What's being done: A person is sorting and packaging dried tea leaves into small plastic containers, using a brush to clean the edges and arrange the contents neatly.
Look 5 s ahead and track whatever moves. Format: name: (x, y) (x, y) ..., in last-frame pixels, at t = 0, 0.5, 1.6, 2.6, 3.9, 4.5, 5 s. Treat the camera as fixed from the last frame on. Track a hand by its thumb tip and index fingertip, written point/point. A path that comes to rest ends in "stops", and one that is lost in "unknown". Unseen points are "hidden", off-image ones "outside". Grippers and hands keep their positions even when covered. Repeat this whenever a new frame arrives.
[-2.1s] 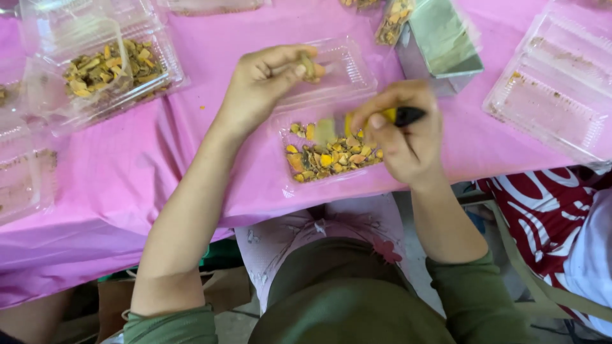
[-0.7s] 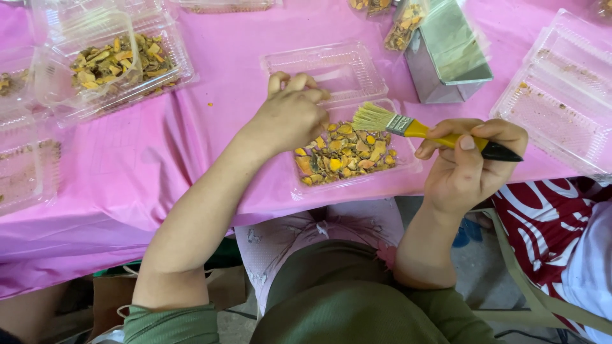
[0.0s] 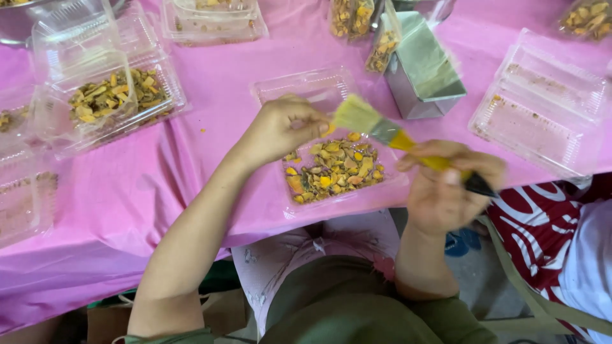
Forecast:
yellow-handled paintbrush: (413, 148) (388, 154) (409, 146) (429, 148) (374, 155) (369, 159) (524, 280)
yellow dried slice: (329, 128) (325, 112) (309, 94) hidden hidden hidden (292, 105)
yellow-brown dried slice: hidden hidden hidden hidden (318, 113) (326, 103) (280, 73)
left hand: (325, 125)/(328, 123) (321, 108)/(332, 105) (306, 93)/(304, 91) (308, 148)/(301, 146) (316, 110)/(329, 104) (320, 113)/(330, 98) (285, 87)/(289, 67)
right hand: (435, 162)/(446, 159) (429, 159)/(430, 159) (441, 169)/(445, 159) (470, 172)/(478, 164) (403, 179)/(407, 176) (402, 188)/(407, 182) (536, 311)/(562, 278)

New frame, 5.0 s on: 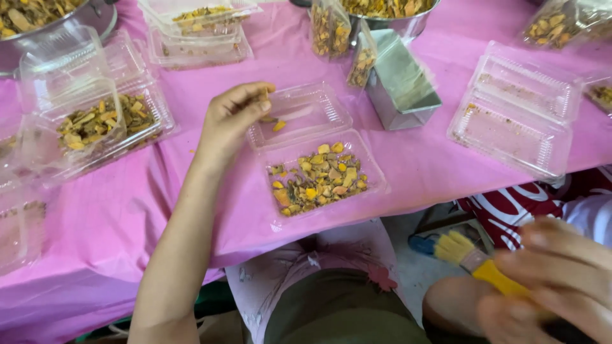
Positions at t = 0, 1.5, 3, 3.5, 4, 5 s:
yellow-handled paintbrush: (502, 278) (362, 164) (461, 181) (433, 177) (398, 177) hidden
yellow-brown dried slice: (264, 94) (305, 115) (266, 115) stops
bright yellow dried slice: hidden hidden hidden (321, 148) (315, 146) (307, 146)
left hand: (270, 107)/(273, 88) (304, 135)/(313, 111) (307, 177)/(312, 177) (317, 155)/(322, 148) (311, 152)/(317, 139) (307, 140)/(312, 139)
right hand: (515, 307)/(536, 273) (413, 191)/(394, 175) (551, 218)/(519, 191) (500, 209)/(482, 186) (446, 193)/(423, 182) outside/(559, 310)

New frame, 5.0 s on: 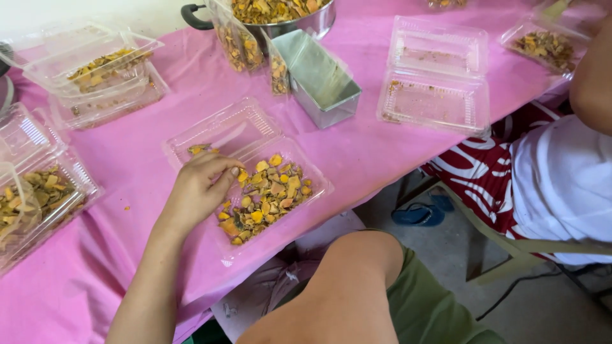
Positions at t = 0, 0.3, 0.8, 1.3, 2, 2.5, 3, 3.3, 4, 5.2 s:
yellow-handled paintbrush: hidden hidden (258, 193) (301, 165) (256, 192) (337, 185) (360, 178) (300, 181) (265, 200) (332, 183)
bright yellow dried slice: (242, 175) (247, 176) (222, 159) (215, 164) (201, 155) (205, 162) stops
small dried sliver: hidden hidden hidden hidden hidden hidden hidden (222, 169) (210, 161) (204, 169)
left hand: (239, 170)/(244, 168) (239, 171)/(244, 166) (215, 158)/(224, 152) (211, 159)/(225, 154) (192, 154)/(204, 148) (206, 169)/(203, 162) (212, 192)/(202, 201) (215, 172)/(218, 169) (207, 168)/(203, 174) (229, 242)/(219, 238)
right hand: outside/(425, 334) outside (289, 194)/(286, 186) (345, 170)/(330, 159) (290, 191)/(273, 181) (379, 186)/(368, 175) (412, 184)/(397, 172) (332, 197)/(323, 189) (301, 197)/(287, 186) (360, 186)/(356, 169)

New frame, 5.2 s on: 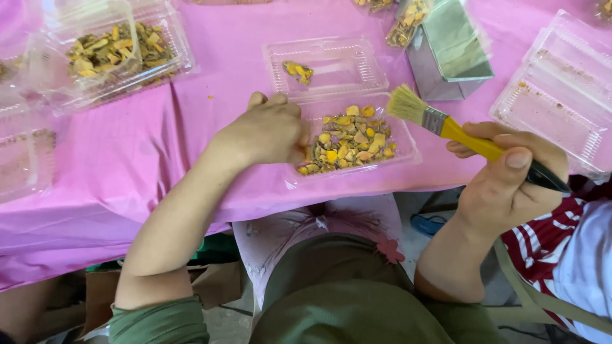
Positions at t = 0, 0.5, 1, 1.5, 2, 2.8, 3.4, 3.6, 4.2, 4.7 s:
yellow-handled paintbrush: (469, 139) (471, 145) (463, 149) (417, 151) (408, 150) (464, 158) (442, 156) (390, 156) (423, 147) (449, 138)
large orange dried slice: hidden hidden (320, 116) (349, 88) (351, 82) hidden hidden hidden hidden (293, 73)
thin brown dried piece: hidden hidden hidden hidden hidden hidden (350, 105) (347, 87) (352, 81) (358, 87)
left hand: (300, 162)/(291, 155) (310, 155)/(297, 145) (300, 123)/(302, 128) (337, 92)/(352, 80) (343, 75)/(369, 65) (336, 142)/(324, 136) (354, 103)/(359, 98) (348, 91)/(357, 76) (345, 74)/(359, 69) (353, 94)/(367, 73)
right hand: (516, 150)/(498, 135) (524, 157)/(503, 143) (500, 152)/(483, 142) (451, 164)/(439, 157) (460, 158)/(443, 149) (525, 182)/(500, 175) (497, 169)/(471, 164) (416, 160)/(407, 161) (467, 169)/(451, 160) (471, 177)/(467, 157)

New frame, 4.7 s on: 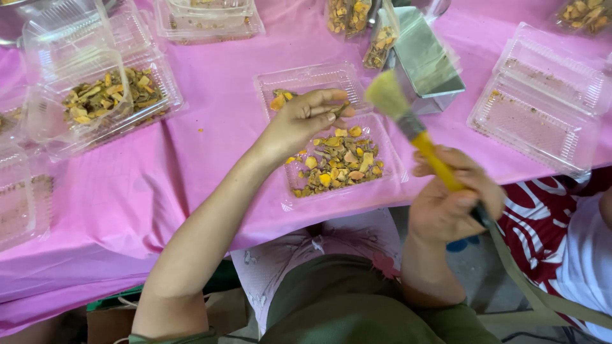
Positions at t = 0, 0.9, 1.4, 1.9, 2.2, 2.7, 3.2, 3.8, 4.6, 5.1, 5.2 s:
yellow-handled paintbrush: (428, 151) (439, 157) (405, 162) (413, 168) (422, 153) (405, 166) (453, 168) (393, 170) (407, 156) (427, 173) (434, 172)
round pale yellow dried slice: hidden hidden hidden (324, 133) (325, 130) (308, 97) (313, 92) stops
small golden dried slice: hidden hidden hidden hidden hidden hidden hidden (334, 134) (328, 117) (302, 112) (297, 110)
left hand: (336, 116)/(347, 95) (309, 153)/(305, 159) (322, 149)/(309, 149) (319, 133)/(320, 136) (323, 131)/(326, 134) (300, 99)/(297, 103) (326, 166)/(310, 175) (335, 138)/(337, 137) (325, 113)/(336, 87) (290, 127)/(287, 132) (285, 152)/(276, 147)
right hand: (453, 187)/(449, 167) (486, 176)/(470, 163) (456, 193)/(441, 179) (447, 195)/(425, 185) (468, 186)/(448, 174) (455, 177)/(434, 166) (515, 189)/(496, 174) (441, 184)/(423, 178) (451, 189)/(435, 183) (480, 186)/(461, 178) (488, 185)/(470, 177)

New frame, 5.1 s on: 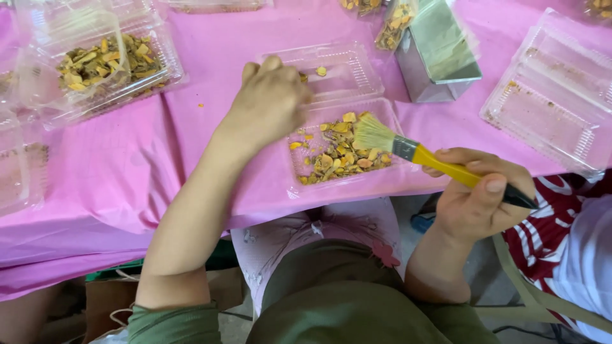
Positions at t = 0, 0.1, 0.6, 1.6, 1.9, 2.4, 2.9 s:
yellow-handled paintbrush: (440, 162) (447, 162) (393, 158) (451, 152) (436, 153) (393, 162) (477, 156)
orange-brown dried chip: hidden hidden hidden hidden (347, 116) (340, 86) hidden
left hand: (298, 107)/(294, 113) (291, 134)/(281, 128) (334, 100)/(332, 101) (341, 133)/(321, 145) (346, 116)/(352, 113) (329, 86)/(337, 84) (332, 157)/(317, 159)
right hand: (496, 179)/(476, 169) (506, 178)/(485, 169) (428, 158)/(411, 154) (506, 178)/(488, 168) (488, 177)/(463, 164) (439, 165)/(419, 158) (547, 176)/(522, 163)

